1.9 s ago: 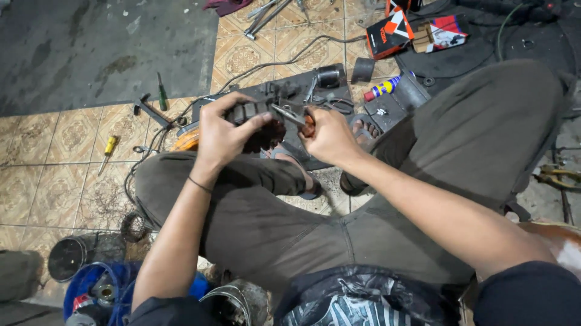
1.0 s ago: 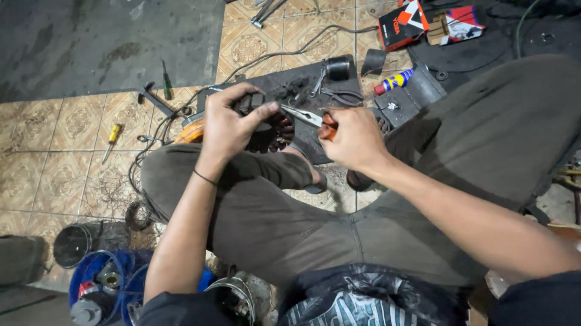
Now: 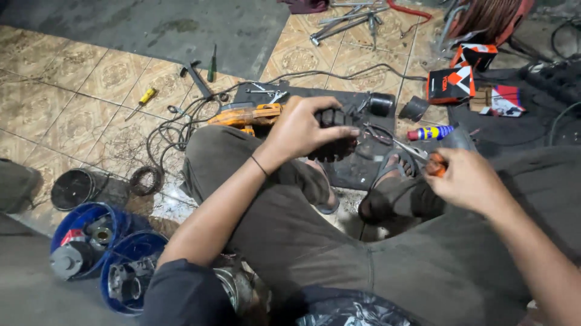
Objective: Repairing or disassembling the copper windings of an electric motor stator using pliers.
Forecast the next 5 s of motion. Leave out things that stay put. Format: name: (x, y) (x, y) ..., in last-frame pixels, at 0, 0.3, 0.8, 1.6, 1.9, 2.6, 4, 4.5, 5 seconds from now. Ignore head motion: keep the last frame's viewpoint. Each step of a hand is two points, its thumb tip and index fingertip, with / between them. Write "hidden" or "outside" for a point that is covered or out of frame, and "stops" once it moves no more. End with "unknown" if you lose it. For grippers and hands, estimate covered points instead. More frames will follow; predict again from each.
motor stator with copper windings: (332, 134) (326, 119) (333, 127) (342, 147) (349, 170) (363, 243) (368, 231) (363, 208) (366, 208)
orange-handled needle-nose pliers: (428, 161) (388, 173) (370, 147) (391, 164) (409, 184) (435, 242) (417, 251) (404, 254) (420, 249)
left hand: (352, 132)/(337, 116) (345, 113)/(334, 97) (353, 126)/(341, 110) (355, 152)/(351, 131) (363, 178)/(363, 151) (371, 228)/(369, 216) (376, 251)/(377, 224) (374, 212)/(367, 196) (379, 206)/(368, 192)
right hand: (434, 175)/(440, 179) (387, 189)/(394, 183) (361, 163)/(365, 157) (392, 183)/(400, 175) (411, 201)/(418, 189) (445, 246)/(450, 229) (416, 267)/(433, 269) (403, 267)/(421, 272) (421, 266)/(434, 268)

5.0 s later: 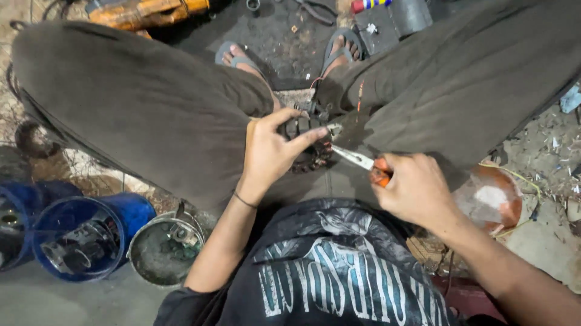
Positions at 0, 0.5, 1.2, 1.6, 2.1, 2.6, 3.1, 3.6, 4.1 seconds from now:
motor stator with copper windings: (306, 141) (306, 144) (258, 201) (252, 228) (248, 183) (255, 195) (258, 207) (258, 186) (255, 173)
orange-handled needle-nose pliers: (372, 166) (374, 171) (336, 171) (354, 189) (347, 176) (311, 158) (318, 177) (340, 188) (335, 183)
left hand: (320, 135)/(304, 120) (326, 136)/(308, 121) (267, 232)/(271, 201) (271, 249)/(265, 205) (199, 144)/(250, 145) (219, 162)/(277, 167) (240, 188)/(284, 174) (277, 206)/(268, 173) (275, 177)/(266, 151)
right hand: (375, 183)/(388, 182) (380, 195)/(392, 188) (344, 185)/(354, 180) (365, 195)/(364, 185) (365, 187)/(351, 169) (331, 167)/(329, 130) (333, 189)/(340, 191) (348, 198)/(358, 194) (332, 201)/(354, 197)

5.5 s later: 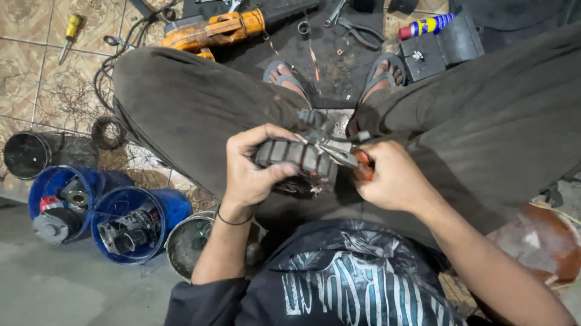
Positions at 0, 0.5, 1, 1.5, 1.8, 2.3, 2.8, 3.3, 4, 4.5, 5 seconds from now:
motor stator with copper windings: (295, 165) (310, 146) (323, 139) (325, 138) (320, 139) (316, 142) (300, 133) (312, 133) (321, 133) (312, 123) (310, 127)
orange-handled needle-nose pliers: (354, 161) (401, 152) (357, 170) (353, 170) (345, 169) (353, 163) (360, 136) (380, 141) (388, 144) (377, 131) (384, 130)
left hand: (304, 174)/(300, 144) (290, 119)/(293, 112) (306, 123)/(308, 113) (327, 142)/(315, 123) (326, 144)/(312, 125) (335, 143)/(310, 120) (310, 113)/(299, 99) (310, 105)/(304, 95) (303, 99)/(302, 94) (293, 107)/(307, 97) (304, 116)/(314, 101)
right hand: (359, 178)/(372, 178) (385, 169)/(390, 170) (349, 199)/(359, 195) (337, 207)/(329, 188) (337, 188)/(333, 179) (337, 173)/(345, 184) (360, 149)/(371, 149) (382, 154)/(394, 152) (382, 166)/(404, 163) (379, 157)/(389, 141) (394, 152)/(400, 131)

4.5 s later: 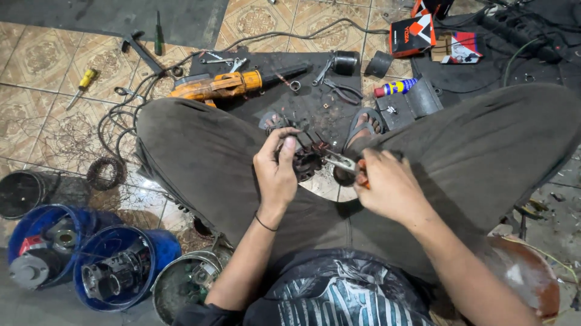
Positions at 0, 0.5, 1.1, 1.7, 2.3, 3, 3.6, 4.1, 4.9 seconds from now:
motor stator with copper windings: (304, 154) (303, 156) (303, 154) (311, 156) (320, 164) (325, 168) (323, 167) (318, 162) (321, 160)
orange-handled needle-nose pliers: (355, 168) (361, 166) (365, 163) (370, 164) (374, 172) (376, 168) (369, 161) (386, 210) (451, 175)
left hand: (290, 139)/(301, 134) (300, 146)/(306, 137) (303, 145)/(307, 137) (315, 145)/(312, 141) (313, 149)/(318, 151) (321, 153)/(325, 156) (312, 152)/(317, 161) (305, 140)/(309, 152) (318, 144)/(314, 145)
right hand: (357, 190)/(365, 176) (370, 185)/(374, 167) (374, 181)/(381, 159) (391, 177)/(393, 170) (384, 188)/(396, 185) (392, 183)/(395, 174) (379, 176)/(386, 172) (391, 228)/(401, 222) (460, 197)/(463, 187)

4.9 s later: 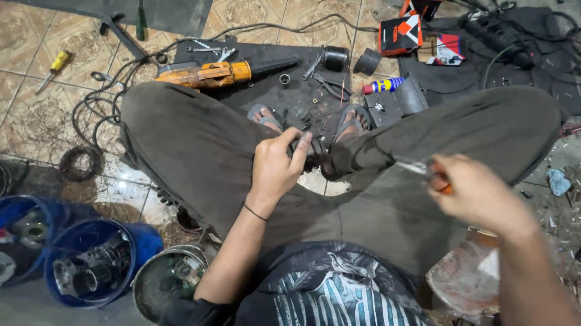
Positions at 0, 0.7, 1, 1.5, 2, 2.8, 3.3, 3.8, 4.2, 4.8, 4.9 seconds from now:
motor stator with copper windings: (309, 154) (315, 155) (315, 150) (318, 158) (323, 159) (319, 156) (316, 155) (299, 112) (279, 91) (275, 104) (274, 96)
orange-handled needle-nose pliers: (428, 171) (356, 160) (344, 150) (352, 167) (351, 164) (361, 175) (405, 168) (437, 126) (358, 109) (321, 123) (321, 117)
left hand: (306, 138)/(302, 139) (313, 144)/(306, 146) (311, 143)/(300, 142) (301, 140)/(303, 148) (313, 152)/(308, 152) (302, 140)/(301, 144) (298, 140)/(299, 147) (301, 104)/(292, 100) (287, 92)/(283, 76) (284, 101)/(278, 90) (281, 91)/(274, 83)
right hand: (437, 191)/(439, 182) (359, 175)/(372, 175) (347, 162)/(358, 165) (350, 182)/(362, 187) (353, 177)/(360, 183) (361, 194)/(374, 194) (397, 187)/(414, 190) (426, 147)/(446, 147) (378, 121)/(369, 113) (323, 139)/(336, 136) (322, 134)/(334, 132)

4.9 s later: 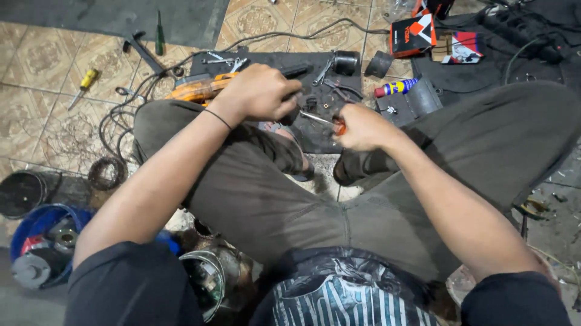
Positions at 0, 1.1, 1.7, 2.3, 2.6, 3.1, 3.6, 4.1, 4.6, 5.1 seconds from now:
motor stator with copper windings: (286, 107) (264, 82) (278, 90) (262, 87) (270, 91) (277, 97) (285, 98) (286, 100) (274, 96) (272, 92)
orange-handled needle-nose pliers: (334, 125) (381, 77) (321, 113) (322, 120) (351, 82) (322, 118) stops
left hand: (292, 102)/(285, 94) (268, 54)/(254, 66) (286, 71)/(271, 78) (267, 49)/(255, 63) (272, 55)/(262, 71) (282, 66)/(268, 81) (292, 75)/(275, 85) (296, 79)/(279, 88) (282, 62)/(266, 74) (274, 56)/(264, 72)
right hand: (335, 142)/(347, 139) (379, 97)/(384, 89) (315, 131)/(318, 129) (315, 136)/(328, 132) (340, 95)/(347, 93) (312, 130)/(323, 135) (318, 139)/(322, 141) (319, 133)/(320, 138) stops

